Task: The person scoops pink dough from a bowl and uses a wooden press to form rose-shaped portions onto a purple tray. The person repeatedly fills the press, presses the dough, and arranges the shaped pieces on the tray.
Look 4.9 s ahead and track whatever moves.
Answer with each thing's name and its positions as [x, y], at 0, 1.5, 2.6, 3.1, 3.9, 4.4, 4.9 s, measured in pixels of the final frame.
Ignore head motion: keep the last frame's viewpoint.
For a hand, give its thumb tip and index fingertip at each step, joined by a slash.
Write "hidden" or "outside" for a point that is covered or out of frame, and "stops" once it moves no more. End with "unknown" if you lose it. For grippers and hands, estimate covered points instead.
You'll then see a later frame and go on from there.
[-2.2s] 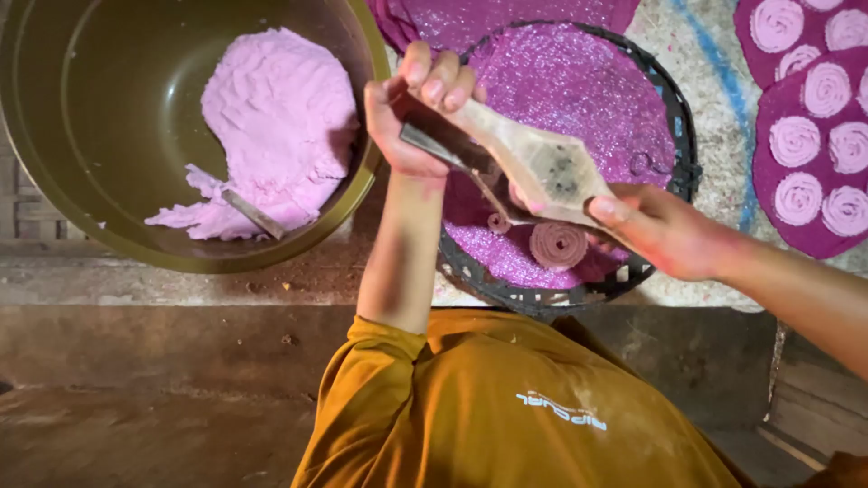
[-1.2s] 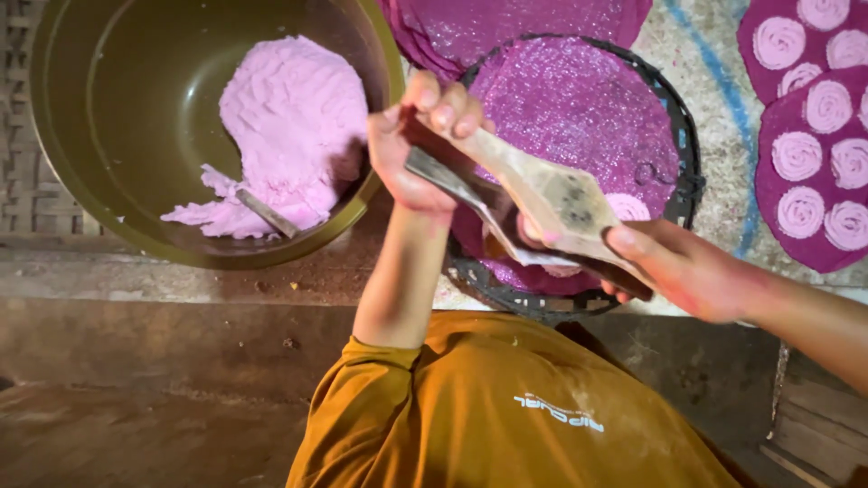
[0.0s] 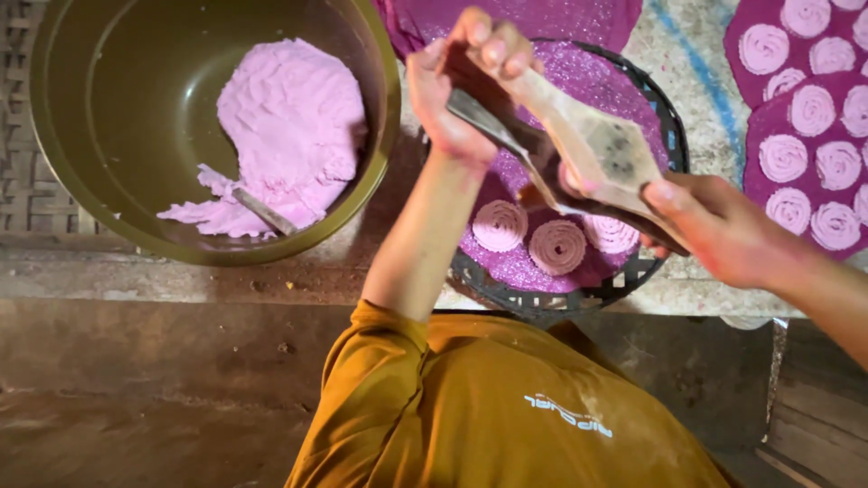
wooden dough press with orange nozzle: [580, 156] [540, 182] [699, 238] [725, 248] [681, 186] [552, 185] [527, 166]
left hand: [440, 42]/[476, 50] [470, 226]/[458, 187] [537, 247]/[539, 237] [517, 247]/[535, 237] [456, 210]/[430, 186] [419, 100]/[460, 120] [406, 99]/[437, 118]
right hand: [657, 186]/[638, 224] [613, 216]/[578, 246] [749, 310]/[663, 276] [774, 330]/[684, 281] [737, 244]/[654, 230] [611, 198]/[595, 242] [585, 189]/[572, 193]

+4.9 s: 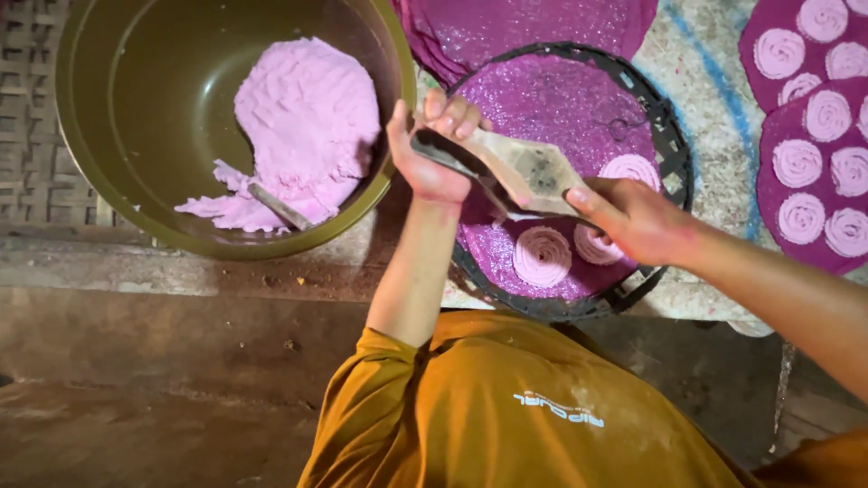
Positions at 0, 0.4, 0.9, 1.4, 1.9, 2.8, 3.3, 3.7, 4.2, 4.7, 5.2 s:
wooden dough press with orange nozzle: [518, 172] [542, 173] [547, 194] [517, 196] [525, 151] [521, 126] [511, 118] [497, 112] [586, 126] [610, 160] [623, 169]
left hand: [399, 106]/[430, 125] [407, 101]/[442, 118] [409, 119]/[446, 136] [370, 114]/[413, 131] [387, 64]/[424, 86] [380, 23]/[425, 51] [438, 142]/[446, 106] [452, 177]/[437, 143] [456, 248]/[457, 228] [468, 254]/[463, 228] [460, 262]/[472, 248]
right hand: [575, 195]/[564, 199] [599, 194]/[606, 220] [613, 211]/[623, 248] [584, 213]/[572, 235] [583, 169]/[577, 177] [583, 145]/[572, 158] [574, 144]/[583, 178] [559, 137]/[556, 169] [650, 176]/[600, 192] [665, 210]/[609, 210] [675, 226]/[616, 225]

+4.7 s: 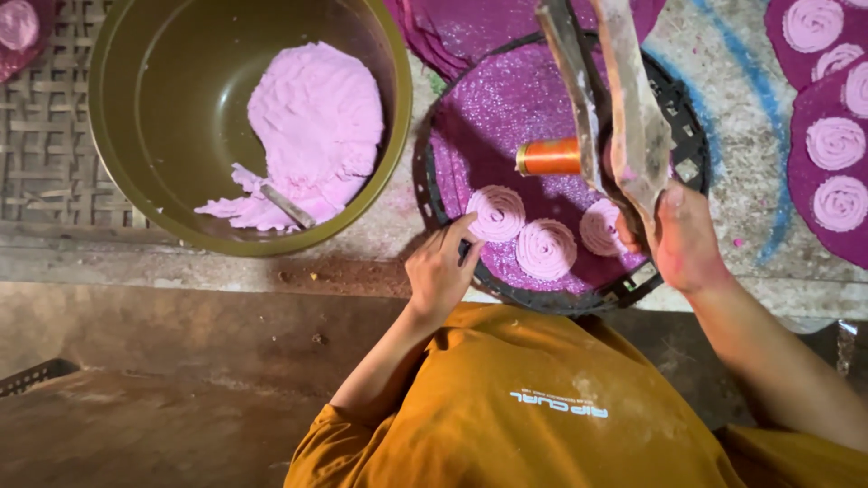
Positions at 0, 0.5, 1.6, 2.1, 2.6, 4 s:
wooden dough press with orange nozzle: [621, 138] [636, 148] [302, 338] [79, 161] [106, 182] [162, 187]
flat wooden spatula: [287, 205] [287, 205] [287, 205] [287, 205] [308, 199] [273, 188]
left hand: [479, 242]/[472, 217] [470, 250]/[481, 236] [261, 359]/[294, 318] [154, 208]/[110, 182] [150, 182]/[86, 155] [159, 190]/[148, 148]
right hand: [680, 190]/[624, 192] [692, 206]/[632, 208] [424, 415]/[443, 349] [281, 186]/[274, 161] [322, 214]/[297, 190] [241, 219]/[212, 187]

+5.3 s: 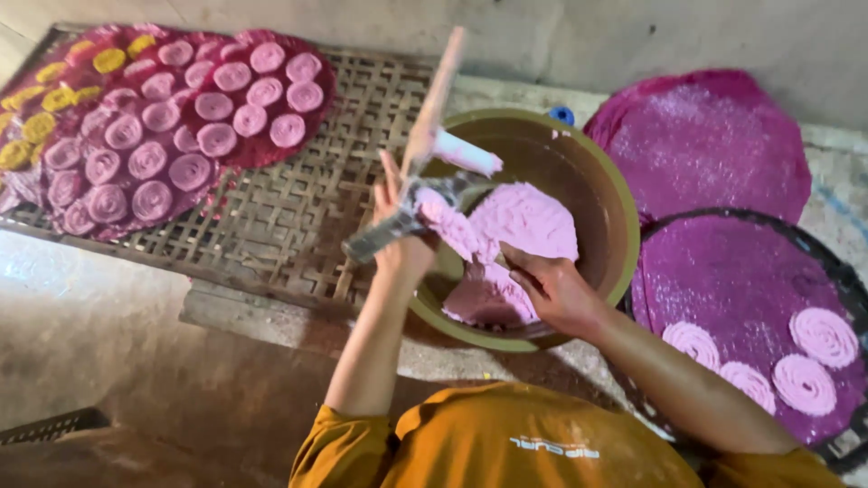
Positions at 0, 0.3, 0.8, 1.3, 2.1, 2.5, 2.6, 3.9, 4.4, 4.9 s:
wooden dough press with orange nozzle: [423, 187] [379, 168] [774, 360] outside outside outside outside outside outside outside
round black tray with purple mesh liner: [746, 332] [746, 332] [746, 332] [746, 332] [771, 328] [844, 321] [839, 310] stops
flat wooden spatula: [505, 263] [506, 280] [552, 286] stops
left hand: [433, 199]/[407, 166] [411, 219]/[400, 190] [707, 374]/[696, 354] outside [684, 295]/[655, 271] [788, 316]/[745, 270] [818, 283]/[808, 246] [776, 236]/[805, 240] [801, 244]/[834, 247] [776, 229]/[810, 239]
right hand: [516, 273]/[506, 247] [533, 299]/[514, 274] outside outside outside outside outside outside outside outside

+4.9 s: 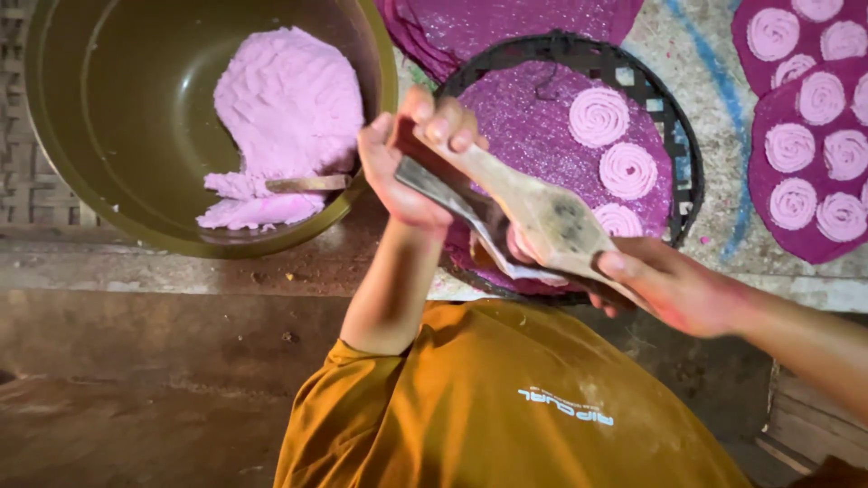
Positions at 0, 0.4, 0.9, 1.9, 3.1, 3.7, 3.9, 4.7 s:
wooden dough press with orange nozzle: [532, 224] [574, 189] [549, 240] [605, 199] [715, 227] [726, 223] [735, 225] [740, 234]
left hand: [385, 119]/[417, 130] [437, 83]/[472, 83] [401, 136]/[437, 143] [526, 220]/[533, 182] [516, 207]/[517, 199] [509, 204]/[516, 203] [509, 205]/[511, 202] [466, 206]/[489, 171]
right hand: [609, 257]/[587, 289] [641, 223]/[632, 258] [624, 268]/[610, 298] [670, 242]/[628, 259] [773, 294]/[674, 267] [782, 295]/[690, 252] [789, 298]/[689, 256] [790, 310]/[686, 259]

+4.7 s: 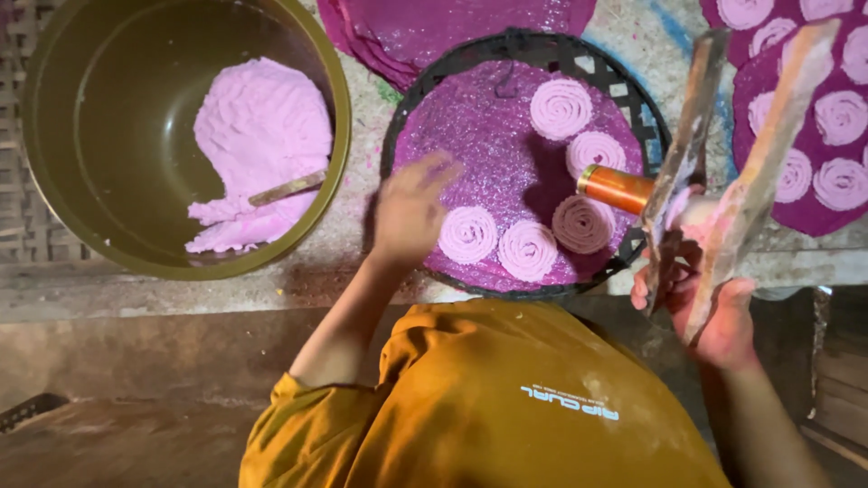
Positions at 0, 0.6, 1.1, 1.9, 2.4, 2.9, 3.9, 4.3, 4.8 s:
wooden dough press with orange nozzle: [708, 210] [684, 156] [524, 184] [494, 169] [483, 153] [496, 135] [493, 167] [572, 126] [573, 117]
round black tray with purple mesh liner: [526, 165] [509, 173] [492, 182] stops
left hand: [431, 204]/[449, 167] [380, 157]/[380, 112] [394, 85]/[444, 82] [369, 86]/[397, 101] [348, 66]/[384, 83] [356, 35]/[394, 60] [356, 64]/[393, 85] [454, 11]/[486, 35] [520, 150]/[536, 127]
right hand: [758, 289]/[660, 241] [727, 219]/[640, 216] [599, 200]/[576, 244] [549, 188]/[559, 219] [548, 180]/[556, 213] [558, 161]/[559, 191] [558, 188]/[562, 228] [642, 160]/[638, 202] [628, 162]/[629, 198]

